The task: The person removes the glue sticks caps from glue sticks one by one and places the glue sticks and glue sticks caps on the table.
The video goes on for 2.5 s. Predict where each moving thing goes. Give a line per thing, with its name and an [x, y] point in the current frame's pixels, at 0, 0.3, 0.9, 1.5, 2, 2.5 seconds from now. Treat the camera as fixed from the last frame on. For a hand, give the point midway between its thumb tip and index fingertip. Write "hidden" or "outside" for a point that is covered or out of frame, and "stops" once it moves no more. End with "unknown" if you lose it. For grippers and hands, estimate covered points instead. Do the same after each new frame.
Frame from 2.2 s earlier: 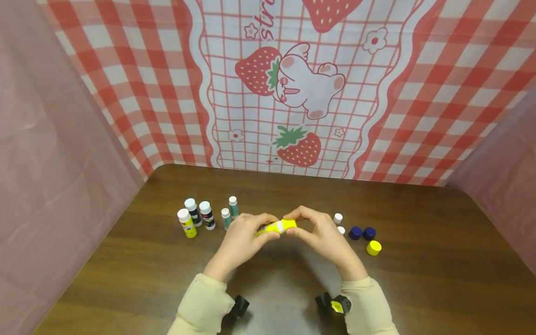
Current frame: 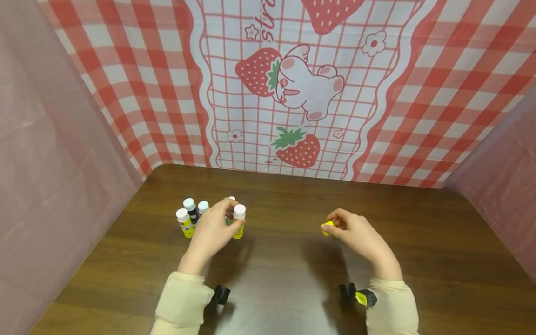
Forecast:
yellow glue stick: [239, 222] [231, 221] [217, 227] [218, 231] stops
yellow glue stick cap: [327, 227] [340, 235] [350, 245] [341, 249] stops
left hand: [248, 214] [237, 213] [225, 220] [223, 222] [227, 222] [206, 201]
right hand: [328, 225] [342, 231] [355, 243] [346, 248] [345, 248] [362, 231]

